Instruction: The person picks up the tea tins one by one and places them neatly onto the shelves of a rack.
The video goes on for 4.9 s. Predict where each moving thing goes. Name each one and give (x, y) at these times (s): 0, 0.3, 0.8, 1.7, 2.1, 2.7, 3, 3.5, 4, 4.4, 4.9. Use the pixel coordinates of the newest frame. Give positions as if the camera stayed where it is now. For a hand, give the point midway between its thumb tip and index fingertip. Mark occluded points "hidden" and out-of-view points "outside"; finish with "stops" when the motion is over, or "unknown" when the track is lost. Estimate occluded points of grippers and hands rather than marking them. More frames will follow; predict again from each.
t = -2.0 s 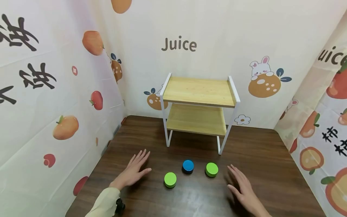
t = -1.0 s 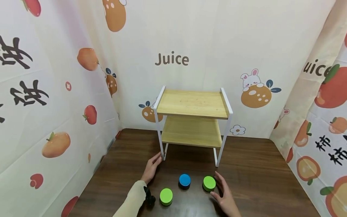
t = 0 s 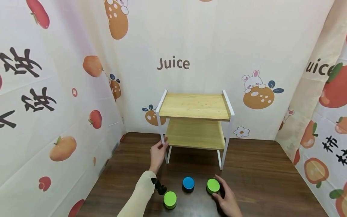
green round tea tin: (213, 186) (213, 186) (212, 187) (211, 187) (211, 187) (211, 187) (211, 187) (206, 177) (201, 169) (195, 163) (185, 153)
right hand: (215, 186) (215, 188) (213, 188) (213, 189) (213, 189) (213, 189) (213, 188) (207, 178) (201, 170) (195, 164) (186, 153)

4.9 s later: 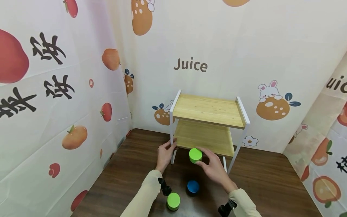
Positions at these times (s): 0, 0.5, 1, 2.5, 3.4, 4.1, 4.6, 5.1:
green round tea tin: (196, 156) (186, 141) (180, 125) (181, 109) stops
right hand: (196, 156) (187, 142) (180, 125) (185, 121) (192, 182) (191, 186) (191, 187) (189, 188)

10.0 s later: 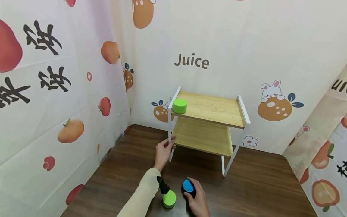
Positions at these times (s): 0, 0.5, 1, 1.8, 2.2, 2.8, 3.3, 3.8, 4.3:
blue round tea tin: (189, 187) (189, 187) (189, 188) (189, 188) (189, 187) (189, 187) (189, 187) (189, 187) (189, 180)
right hand: (186, 186) (185, 187) (185, 187) (186, 187) (186, 187) (186, 187) (186, 187) (185, 186) (186, 179)

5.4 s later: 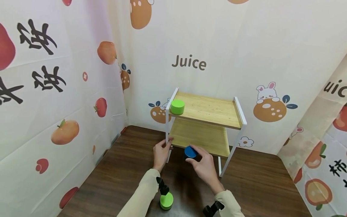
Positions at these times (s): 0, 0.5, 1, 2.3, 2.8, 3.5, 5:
blue round tea tin: (190, 154) (194, 134) (202, 111) stops
right hand: (188, 152) (191, 133) (199, 110) (206, 107) (208, 139) (180, 185) (165, 198)

